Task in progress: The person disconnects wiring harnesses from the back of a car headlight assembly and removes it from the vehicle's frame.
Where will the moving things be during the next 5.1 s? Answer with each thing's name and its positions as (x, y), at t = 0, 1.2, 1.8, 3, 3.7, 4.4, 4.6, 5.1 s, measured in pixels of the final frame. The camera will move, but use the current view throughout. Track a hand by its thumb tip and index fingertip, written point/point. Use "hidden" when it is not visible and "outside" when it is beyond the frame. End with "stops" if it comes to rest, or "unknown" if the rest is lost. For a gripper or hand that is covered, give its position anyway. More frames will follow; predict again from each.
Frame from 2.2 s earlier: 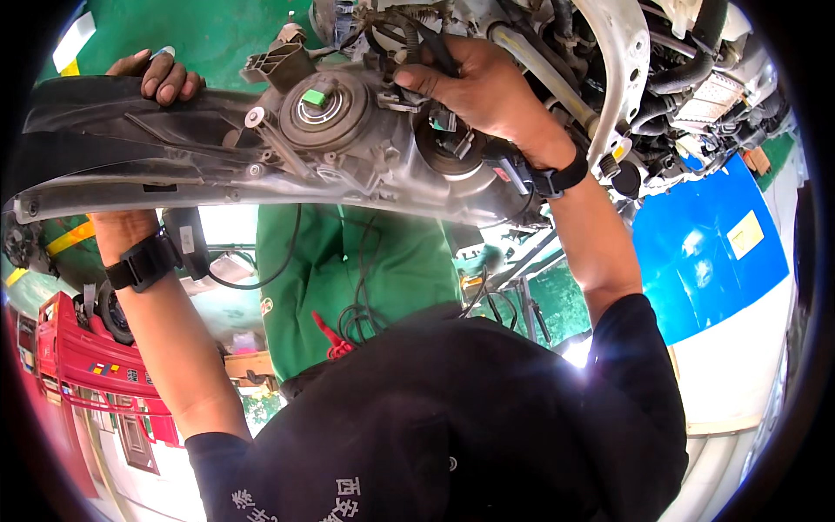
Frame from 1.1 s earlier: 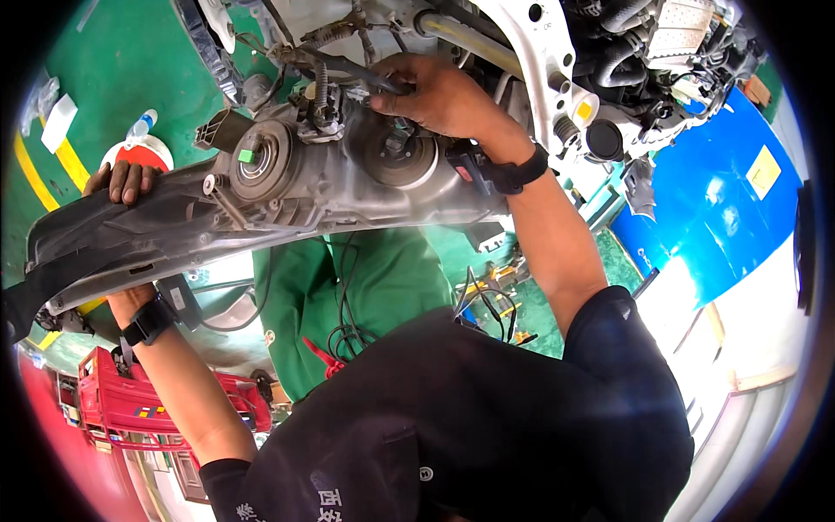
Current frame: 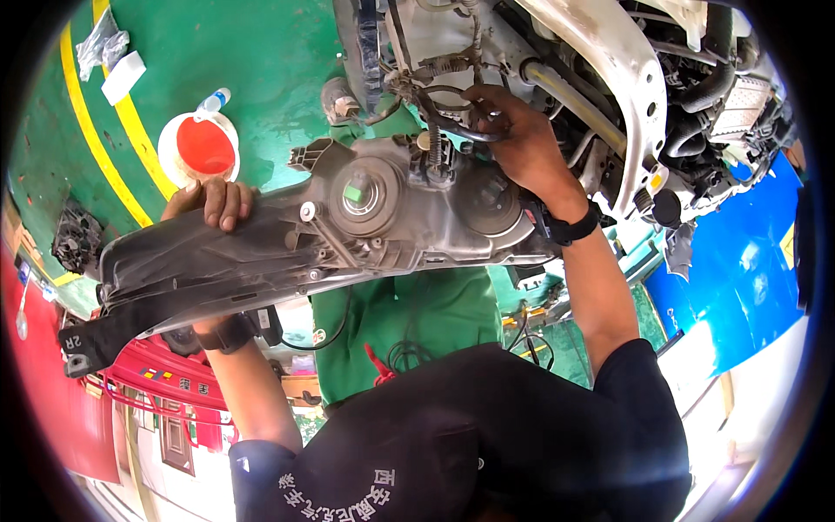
car headlight assembly: (333, 232) (338, 227) (337, 229) (340, 230) (347, 228) stops
black sleeved wiring harness: (450, 124) (444, 133) (439, 130) (418, 121) (438, 136) (447, 135) stops
right hand: (489, 131)/(472, 96) (493, 138)/(478, 125) (489, 148)/(475, 112) (452, 124)/(437, 97) (453, 138)/(442, 120) (446, 138)/(444, 116) (452, 137)/(451, 125) (458, 143)/(453, 144)

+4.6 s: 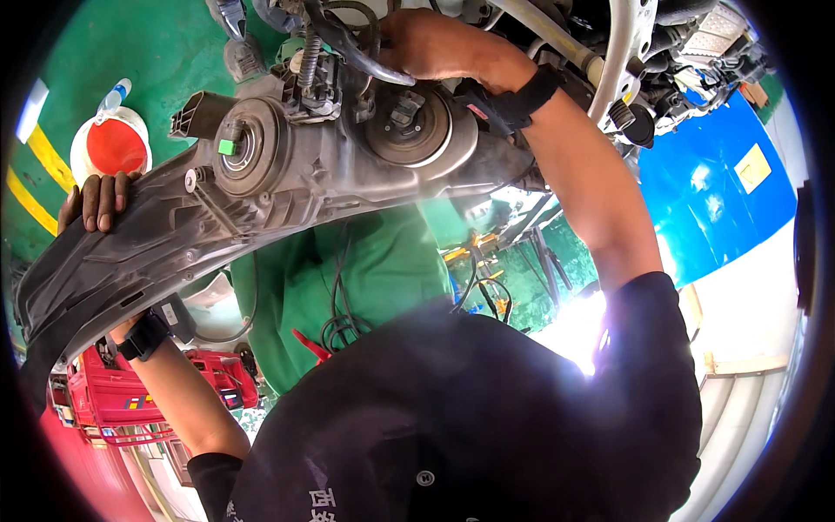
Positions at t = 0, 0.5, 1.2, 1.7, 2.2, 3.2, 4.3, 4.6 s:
car headlight assembly: (254, 187) (254, 186) (238, 190) (225, 201) (224, 201) (235, 198) (204, 214) (199, 218)
black sleeved wiring harness: (359, 60) (354, 62) (349, 48) (333, 68) (376, 54) (354, 52) (387, 46) (382, 52)
left hand: (79, 182)/(85, 225) (74, 184)/(80, 226) (78, 178)/(86, 223) (80, 184)/(92, 226) (81, 184)/(92, 227) (85, 189)/(97, 231) (83, 192)/(100, 237) (85, 194)/(102, 237)
right hand: (363, 59)/(361, 48) (371, 65)/(366, 69) (390, 70)/(393, 58) (349, 128)/(342, 125) (425, 88)/(415, 55) (367, 35)/(376, 38) (365, 43)/(361, 36) (344, 27)/(345, 16)

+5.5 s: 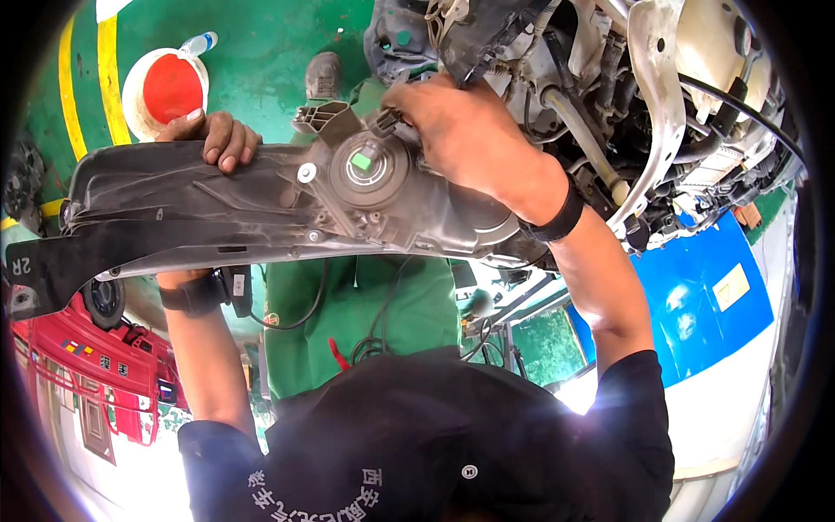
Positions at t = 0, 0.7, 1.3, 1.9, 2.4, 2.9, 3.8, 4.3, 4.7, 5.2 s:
car headlight assembly: (320, 202) (313, 204) (315, 201) (307, 193) (347, 195) (347, 203) (349, 206) (349, 190) (377, 183) (417, 189)
black sleeved wiring harness: hidden (494, 172) hidden hidden (484, 125) (474, 129) (475, 134) (465, 118) stops
small black plug with red wires: (384, 123) (376, 139) (378, 140) (379, 141) (380, 130) stops
left hand: (203, 111)/(204, 161) (198, 112)/(200, 164) (184, 118)/(201, 163) (186, 114)/(211, 147) (190, 111)/(201, 148) (187, 121)/(189, 160) (188, 119)/(191, 157) (190, 108)/(200, 137) (181, 104)/(188, 129) (175, 90)/(188, 112)
right hand: (419, 128)/(401, 109) (406, 121)/(392, 115) (409, 130)/(398, 116) (356, 165)/(387, 124) (519, 173)/(527, 142) (500, 161)/(502, 165) (469, 190)/(501, 165) (495, 206)/(518, 187) (566, 283)/(554, 275) (553, 241)/(544, 227)

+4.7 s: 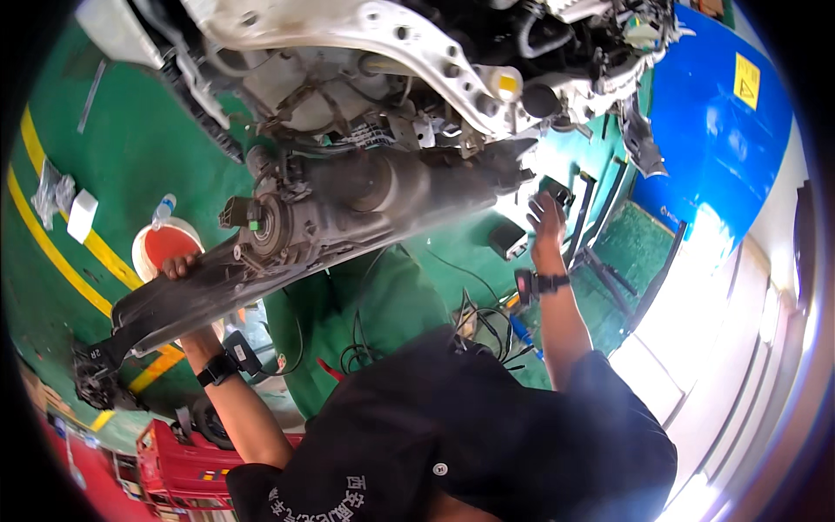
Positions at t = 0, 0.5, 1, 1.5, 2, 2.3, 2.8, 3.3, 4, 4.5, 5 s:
car headlight assembly: (313, 228) (326, 217) (308, 229) (275, 215) (279, 193) (276, 192) (264, 193) (288, 174) (314, 154) (373, 78) (400, 87)
left hand: (161, 268)/(172, 279) (150, 266)/(162, 273) (98, 251)/(132, 222) (130, 187)/(140, 167) (172, 164)/(154, 141) (172, 158)/(134, 119) (168, 152)/(162, 119) (213, 133)/(177, 120) (250, 113)/(193, 121) (311, 156)/(176, 126) (335, 208)/(231, 169)
right hand: (549, 194)/(539, 192) (520, 162)/(503, 156) (502, 190)/(490, 183) (497, 192)/(484, 185) (494, 185)/(483, 180) (493, 185)/(482, 180) (497, 183)/(480, 179) (497, 175)/(478, 175) (488, 184)/(471, 181) (509, 181)/(485, 182) (509, 183)/(485, 186)

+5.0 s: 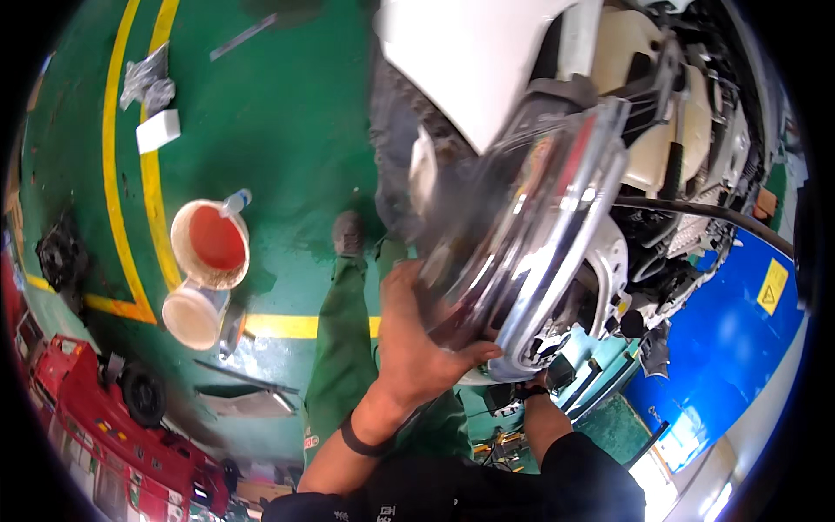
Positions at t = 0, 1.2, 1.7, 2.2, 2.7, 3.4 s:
car headlight assembly: (522, 248) (389, 299) (352, 363) (356, 369) (361, 383) (358, 359)
left hand: (495, 355)/(416, 266) (401, 334)/(367, 276) (310, 394)/(287, 357) (282, 376)/(284, 333) (248, 372)/(263, 329) (257, 340)/(274, 302)
right hand: (548, 355)/(526, 350) (558, 357)/(540, 345) (526, 389)/(513, 377) (539, 377)/(528, 364) stops

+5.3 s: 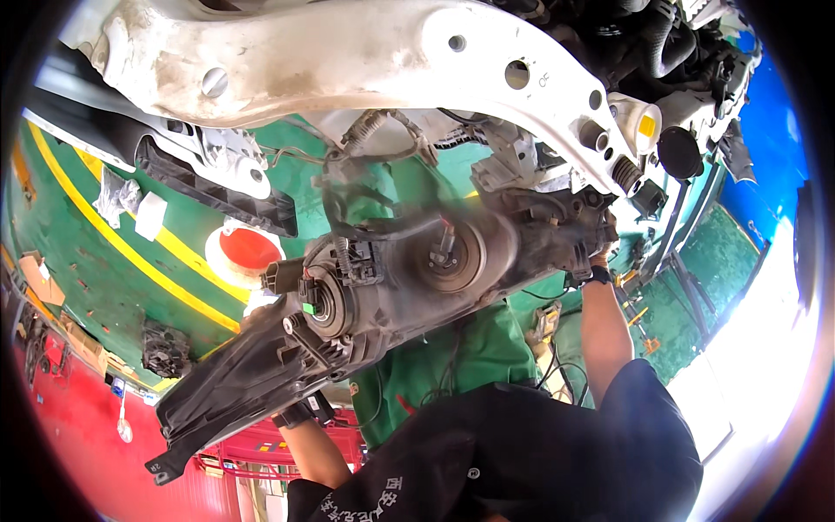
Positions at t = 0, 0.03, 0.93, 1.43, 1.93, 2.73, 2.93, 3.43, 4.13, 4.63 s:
car headlight assembly: (372, 311) (373, 311) (364, 314) (353, 315) (342, 319) stops
black sleeved wiring harness: (376, 231) (376, 231) (376, 231) (376, 231) (384, 226) (390, 201) (390, 196) (381, 204) (377, 198) (379, 194)
left hand: (234, 338)/(254, 324) (233, 336)/(254, 323) (233, 325)/(255, 340) (239, 328)/(260, 344) (238, 323)/(259, 340) (240, 312)/(257, 327) stops
right hand: (607, 215)/(591, 203) (607, 215)/(592, 203) (567, 239)/(569, 231) (473, 198)/(476, 172) (435, 227)/(441, 209) (444, 199)/(452, 206) (446, 195)/(452, 200) (434, 200)/(423, 164) (420, 201)/(399, 186) (424, 196)/(396, 182)

